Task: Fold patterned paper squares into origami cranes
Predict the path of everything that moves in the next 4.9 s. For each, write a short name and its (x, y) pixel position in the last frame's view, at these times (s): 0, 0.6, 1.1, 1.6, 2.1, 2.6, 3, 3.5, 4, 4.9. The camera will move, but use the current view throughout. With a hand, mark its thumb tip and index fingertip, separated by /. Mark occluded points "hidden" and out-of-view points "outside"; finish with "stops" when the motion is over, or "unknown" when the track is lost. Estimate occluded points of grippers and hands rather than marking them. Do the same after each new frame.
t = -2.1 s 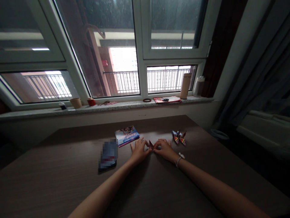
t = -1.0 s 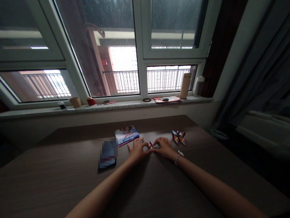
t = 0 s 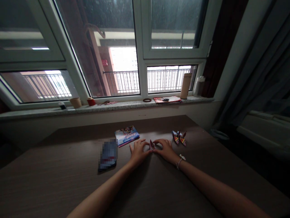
right hand: (153, 150)/(153, 143) (155, 147)/(154, 147) (155, 147)/(154, 143) (153, 147)/(153, 145) (154, 148)/(154, 149) (155, 147)/(154, 148) (155, 147)/(154, 148) (155, 148)/(154, 149) (155, 145)/(154, 146) (155, 145)/(154, 146)

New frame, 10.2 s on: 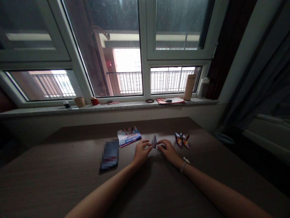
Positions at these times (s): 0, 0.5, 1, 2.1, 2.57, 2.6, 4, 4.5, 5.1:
partly folded patterned origami paper: (154, 142) (155, 142) (155, 143) (155, 143) (155, 145) (155, 145) (155, 152) stops

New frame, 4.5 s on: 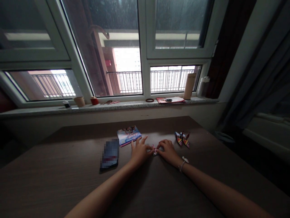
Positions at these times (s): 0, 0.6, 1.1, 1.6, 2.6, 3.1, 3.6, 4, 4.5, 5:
left hand: (154, 151)/(153, 149) (154, 150)/(153, 145) (154, 149)/(153, 144) (154, 149)/(153, 144) (153, 149)/(153, 143) (154, 150)/(152, 141) (153, 151)/(153, 148) stops

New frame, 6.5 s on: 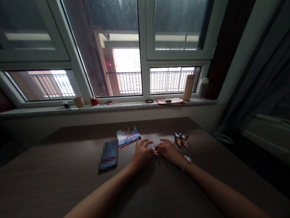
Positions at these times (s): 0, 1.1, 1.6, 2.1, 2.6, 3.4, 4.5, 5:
left hand: (153, 154)/(155, 154) (153, 155)/(155, 152) (155, 154)/(156, 153) (153, 155)/(153, 154) (153, 155)/(155, 151) (154, 155)/(155, 154) (153, 153)/(152, 148) (153, 152)/(153, 148)
right hand: (159, 152)/(156, 153) (157, 152)/(155, 151) (158, 153)/(155, 153) (156, 154)/(157, 152) (157, 153)/(157, 150) (156, 151)/(157, 151) (156, 152)/(157, 148) (158, 149)/(159, 146)

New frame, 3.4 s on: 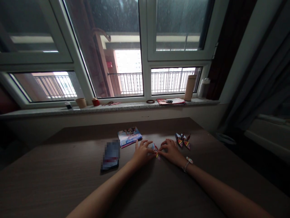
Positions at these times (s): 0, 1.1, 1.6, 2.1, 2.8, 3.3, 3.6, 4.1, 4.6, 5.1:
partly folded patterned origami paper: (156, 151) (156, 151) (157, 149) (156, 147) (156, 146) (157, 145) (156, 146) (155, 150) stops
left hand: (155, 155)/(156, 154) (154, 153)/(153, 149) (155, 152)/(154, 149) (154, 150)/(155, 150) (153, 149)/(153, 148) (152, 148)/(152, 143) (152, 148)/(153, 145) (153, 150)/(154, 148) (154, 152)/(154, 146) (153, 152)/(153, 145)

